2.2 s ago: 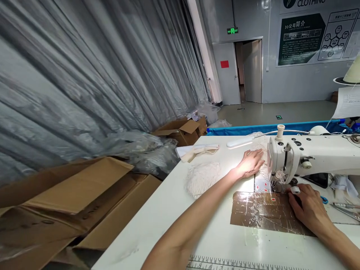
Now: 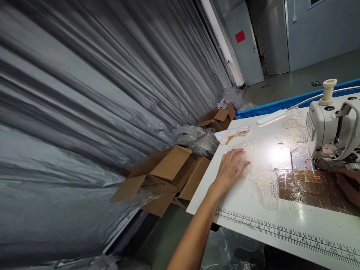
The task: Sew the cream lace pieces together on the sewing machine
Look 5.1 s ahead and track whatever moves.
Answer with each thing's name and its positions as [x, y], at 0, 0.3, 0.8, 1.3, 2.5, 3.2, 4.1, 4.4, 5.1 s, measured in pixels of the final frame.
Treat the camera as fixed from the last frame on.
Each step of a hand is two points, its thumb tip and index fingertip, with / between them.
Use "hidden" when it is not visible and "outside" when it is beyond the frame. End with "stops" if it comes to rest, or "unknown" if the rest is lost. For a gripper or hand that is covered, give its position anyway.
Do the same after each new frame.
cream lace piece: [266, 187] [266, 187] [266, 187] [274, 175] [275, 152] [274, 150] [275, 150] [275, 150] [285, 152]
cream lace piece: [243, 156] [244, 159] [309, 195] [332, 225] [325, 215] [325, 210] [322, 205] [300, 192] [258, 167]
left hand: [247, 162]/[247, 156] [240, 156]/[238, 155] [309, 188]/[313, 195] [269, 174]/[274, 166] [300, 155]/[295, 154] [298, 154]/[298, 147] [316, 174]/[315, 172] [291, 167]/[291, 175] [299, 163]/[295, 167]

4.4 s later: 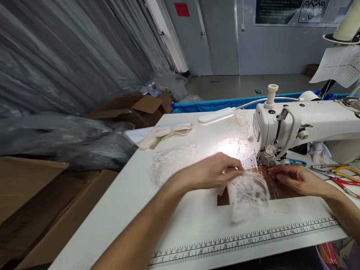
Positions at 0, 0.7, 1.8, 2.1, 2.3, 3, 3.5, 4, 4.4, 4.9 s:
cream lace piece: [229, 154] [233, 156] [250, 190] [247, 186] [245, 184] [246, 185] [260, 203] [265, 215] [264, 213] [263, 229]
cream lace piece: [248, 195] [197, 171] stops
cream lace piece: [235, 143] [235, 143] [235, 143] [235, 143] [235, 143] [235, 143] [232, 157] [238, 156] [244, 162] [238, 184]
blue thread snips: [295, 162] [301, 176] [274, 164] [271, 169] [270, 168] [279, 167] [291, 162] stops
left hand: [240, 172]/[239, 180] [246, 164]/[244, 168] [289, 247]/[280, 217] [282, 229]/[271, 200] [280, 226]/[271, 201] [277, 219]/[270, 196] [229, 157]/[230, 164] [255, 182]/[249, 179] [242, 172]/[242, 179] [258, 163]/[259, 158]
right hand: [277, 176]/[268, 174] [298, 174]/[296, 180] [276, 166]/[277, 178] [267, 170]/[276, 180] [263, 172]/[272, 179] [277, 169]/[282, 171] [277, 204]/[274, 205] [268, 177]/[261, 174] [260, 185]/[253, 183] [254, 195]/[247, 187]

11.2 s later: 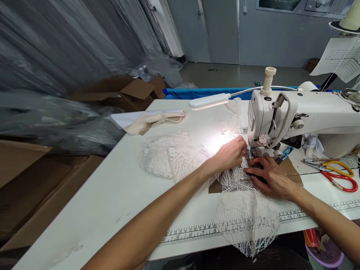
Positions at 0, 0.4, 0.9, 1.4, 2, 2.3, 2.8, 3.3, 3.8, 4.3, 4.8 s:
cream lace piece: [233, 177] [234, 176] [234, 177] [234, 175] [234, 166] [240, 153] [238, 148] [234, 143] [235, 142] [235, 141] [232, 137]
left hand: [243, 152]/[242, 157] [246, 151]/[245, 153] [248, 155]/[246, 157] [242, 145]/[238, 150] [228, 134]/[231, 132] [245, 161]/[244, 162] [249, 158]/[249, 154] [247, 157]/[249, 155] [248, 161]/[252, 163] [247, 159]/[252, 157] [251, 168]/[244, 168]
right hand: [253, 176]/[243, 171] [253, 176]/[243, 172] [252, 176]/[244, 171] [251, 177]/[243, 171] [258, 170]/[247, 165] [259, 171]/[249, 167] [260, 168]/[251, 160] [258, 167]/[251, 159] [268, 161]/[260, 159] stops

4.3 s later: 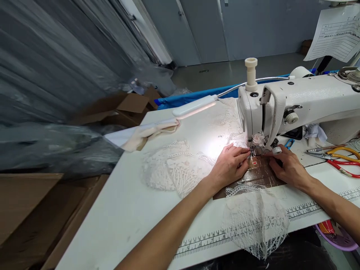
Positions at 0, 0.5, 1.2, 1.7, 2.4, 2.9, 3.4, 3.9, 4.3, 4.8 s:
cream lace piece: [256, 219] [256, 219] [237, 180] [238, 181] [229, 178] [238, 174] [236, 178] [236, 175] [238, 173] [238, 173]
left hand: [248, 159]/[253, 156] [251, 169]/[244, 169] [244, 152]/[238, 153] [245, 152]/[247, 154] [262, 183]/[259, 177] [248, 173]/[259, 174] [252, 169]/[245, 155] [248, 167]/[240, 150] [254, 169]/[246, 153] [255, 167]/[245, 155]
right hand: [270, 157]/[264, 159] [272, 159]/[262, 158] [264, 187]/[253, 180] [266, 185]/[253, 178] [277, 163]/[268, 166] [268, 171]/[255, 163] [256, 167]/[253, 169] [258, 166]/[255, 170] [254, 167]/[251, 169] [255, 170]/[252, 168]

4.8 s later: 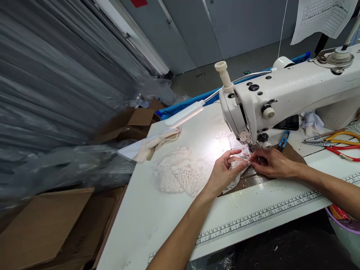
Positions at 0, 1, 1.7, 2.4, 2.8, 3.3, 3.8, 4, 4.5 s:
left hand: [250, 162]/[242, 152] [249, 165]/[244, 153] [249, 166]/[245, 153] [249, 165]/[245, 153] [249, 165]/[244, 153] [252, 165]/[248, 156] [251, 163]/[252, 163] stops
right hand: [252, 165]/[250, 164] [252, 165]/[251, 165] [252, 163]/[254, 164] [252, 163]/[253, 164] [251, 159]/[254, 161] [248, 164]/[253, 166] [251, 156]/[256, 161] [247, 156]/[255, 162] [249, 151]/[258, 157]

